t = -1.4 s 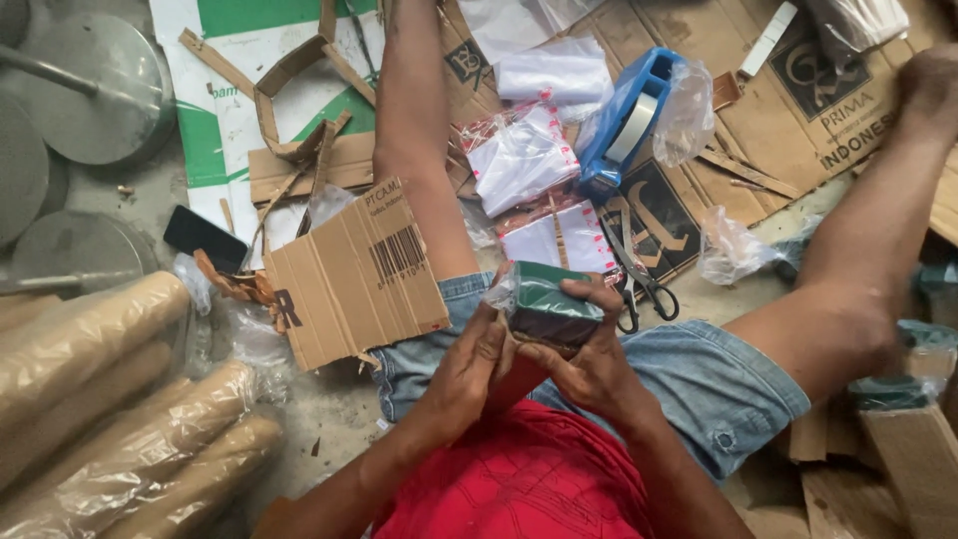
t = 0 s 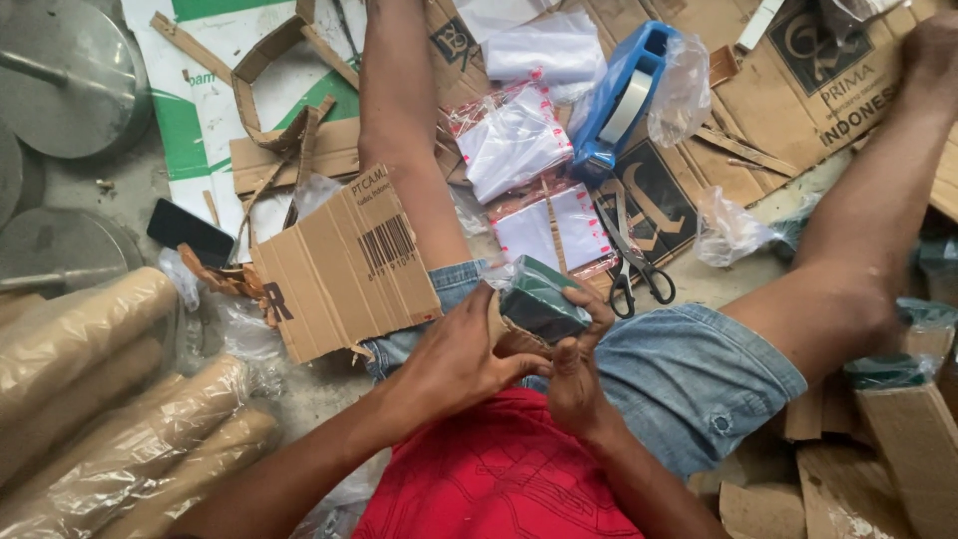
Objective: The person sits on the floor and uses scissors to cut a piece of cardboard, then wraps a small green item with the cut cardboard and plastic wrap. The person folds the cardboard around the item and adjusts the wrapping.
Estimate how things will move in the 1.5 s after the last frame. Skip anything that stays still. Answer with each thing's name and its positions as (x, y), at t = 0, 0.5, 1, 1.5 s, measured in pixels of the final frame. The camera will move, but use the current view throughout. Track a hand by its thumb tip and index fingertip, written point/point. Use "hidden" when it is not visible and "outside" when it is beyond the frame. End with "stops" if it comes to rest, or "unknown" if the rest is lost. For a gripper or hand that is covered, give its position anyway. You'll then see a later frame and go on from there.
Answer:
green item wrapped in plastic and cardboard: (540, 304) (522, 322) (528, 335) (534, 327)
left hand: (548, 368)/(493, 284) (518, 376)/(496, 258) (506, 387)/(511, 269) (499, 377)/(506, 262)
right hand: (577, 340)/(571, 296) (571, 353)/(559, 297) (516, 393)/(526, 292) (541, 342)/(548, 285)

